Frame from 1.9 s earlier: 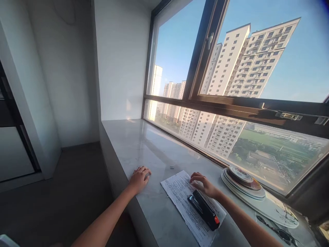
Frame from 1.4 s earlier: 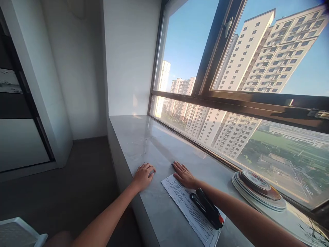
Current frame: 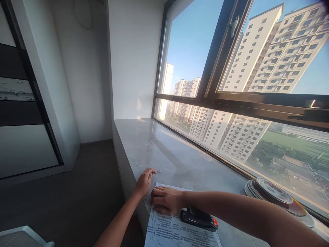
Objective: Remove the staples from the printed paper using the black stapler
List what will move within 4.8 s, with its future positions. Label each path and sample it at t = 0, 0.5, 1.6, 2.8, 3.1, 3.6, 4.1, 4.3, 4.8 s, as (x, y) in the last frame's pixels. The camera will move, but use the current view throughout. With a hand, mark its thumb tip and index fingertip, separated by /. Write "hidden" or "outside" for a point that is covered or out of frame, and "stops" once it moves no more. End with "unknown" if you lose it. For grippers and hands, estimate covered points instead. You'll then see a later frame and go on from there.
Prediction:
black stapler: (199, 219) (194, 216) (196, 212) (209, 204) (204, 201) (199, 200) (196, 201) (201, 198) (190, 197)
printed paper: (180, 223) (179, 215) stops
left hand: (152, 173)/(157, 175) (149, 175)/(155, 177) (155, 178)/(158, 176) (183, 212)/(187, 201) (182, 212)/(192, 204) (182, 213)/(193, 207) (182, 214)/(192, 207) (182, 213)/(192, 207) (174, 197)/(178, 192)
right hand: (157, 214)/(153, 208) (158, 194)/(156, 192) (197, 209)/(194, 198) (202, 201)/(196, 190) (199, 199)/(193, 188) (198, 200)/(190, 189) (198, 203)/(187, 193) (203, 202)/(196, 189) (192, 197)/(191, 187)

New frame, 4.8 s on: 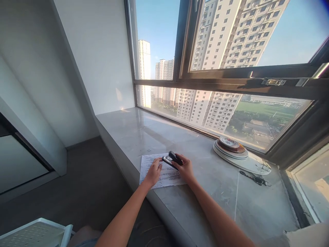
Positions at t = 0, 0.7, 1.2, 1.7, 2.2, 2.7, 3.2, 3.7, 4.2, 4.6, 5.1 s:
black stapler: (173, 160) (170, 166) (170, 166) (167, 163) (171, 162) (173, 164) (174, 166) (175, 165) (174, 166) (177, 166) (177, 166)
left hand: (163, 164)/(166, 161) (158, 160)/(160, 158) (156, 160)/(159, 158) (156, 159)/(156, 156) (155, 162)/(157, 159) (162, 162)/(161, 160) (168, 160)/(162, 158) (176, 164)/(172, 158) (163, 159)/(163, 154) (160, 170)/(158, 161) (160, 170)/(159, 161)
right hand: (175, 160)/(175, 154) (180, 160)/(176, 158) (170, 168)/(169, 162) (172, 167)/(166, 164) (173, 164)/(172, 160) (175, 167)/(175, 163) (174, 164)/(174, 155) (173, 167)/(169, 159) (177, 158)/(175, 156) (175, 150)/(175, 150) (169, 150)/(167, 150)

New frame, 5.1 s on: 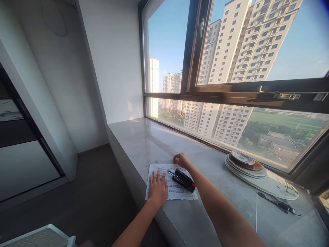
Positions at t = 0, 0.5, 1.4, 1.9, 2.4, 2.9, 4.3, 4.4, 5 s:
black stapler: (184, 180) (184, 180) (184, 180) (184, 180) (184, 180) (184, 180) (186, 175) stops
left hand: (166, 182)/(165, 173) (166, 183)/(164, 173) (146, 167)/(149, 162) (149, 158)/(151, 155) (158, 164)/(161, 163) (157, 164)/(161, 163) (164, 163)/(167, 161) (166, 164)/(168, 161) (169, 171)/(173, 171)
right hand: (175, 161)/(173, 161) (181, 157)/(179, 158) (193, 166)/(191, 168) (192, 166)/(190, 167) (191, 167)/(195, 175) (191, 168)/(195, 174) (183, 177)/(181, 171) stops

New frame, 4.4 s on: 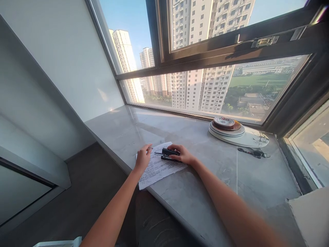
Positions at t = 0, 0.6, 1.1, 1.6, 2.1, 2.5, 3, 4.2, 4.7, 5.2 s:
black stapler: (170, 154) (170, 154) (171, 154) (168, 155) (167, 164) (153, 165) (153, 165) (153, 165) (153, 162) (186, 158)
small strip of staples: (162, 140) (162, 140) (162, 140) (162, 140) (162, 140) (162, 140) hidden (147, 146) hidden hidden
left hand: (151, 149)/(153, 145) (157, 154)/(160, 152) (158, 154)/(160, 152) (161, 162)/(163, 149) (137, 155)/(141, 151) (137, 156)/(141, 151) (137, 156)/(141, 152) (146, 155)/(150, 151) (162, 155)/(160, 147) (162, 155)/(161, 148)
right hand: (169, 156)/(167, 151) (169, 156)/(167, 151) (169, 156)/(167, 151) (169, 157)/(166, 152) (183, 164)/(175, 152) (187, 140)/(184, 138) (162, 153)/(157, 146) (162, 152)/(156, 145) (172, 155)/(171, 152) (194, 151)/(195, 146)

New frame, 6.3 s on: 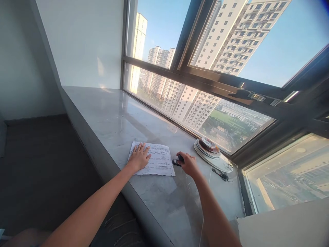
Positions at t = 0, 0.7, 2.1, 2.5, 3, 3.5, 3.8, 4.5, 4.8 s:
black stapler: (179, 161) (173, 155) (165, 155) (182, 154) (160, 156) (160, 158) (160, 157) (160, 155) (163, 156)
left hand: (150, 154)/(149, 147) (151, 156)/(150, 148) (151, 156)/(150, 148) (150, 156)/(150, 148) (143, 151)/(148, 149) (142, 146)/(146, 147) stops
right hand: (180, 161)/(177, 156) (172, 154)/(170, 150) (167, 157)/(164, 153) (186, 154)/(186, 149) (158, 157)/(157, 151) (168, 156)/(163, 154) (162, 157)/(159, 153) (162, 159)/(159, 151) (161, 157)/(162, 152)

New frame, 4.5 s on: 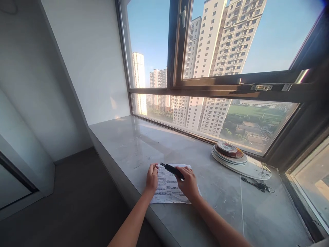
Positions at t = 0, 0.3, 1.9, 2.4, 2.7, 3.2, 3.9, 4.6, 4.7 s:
small strip of staples: hidden hidden (151, 160) (150, 160) (150, 158) (154, 162) (159, 168) hidden hidden
left hand: (157, 166)/(159, 165) (155, 166)/(158, 164) (147, 163)/(151, 159) (150, 163)/(152, 163) (150, 162)/(152, 157) (147, 162)/(151, 163) (160, 170)/(163, 169) stops
right hand: (178, 175)/(173, 167) (176, 172)/(176, 167) (190, 165)/(188, 167) (174, 172)/(175, 167) (174, 174)/(172, 166) (174, 174)/(172, 166) (174, 174)/(171, 167) (173, 178)/(169, 169) (172, 178)/(169, 169)

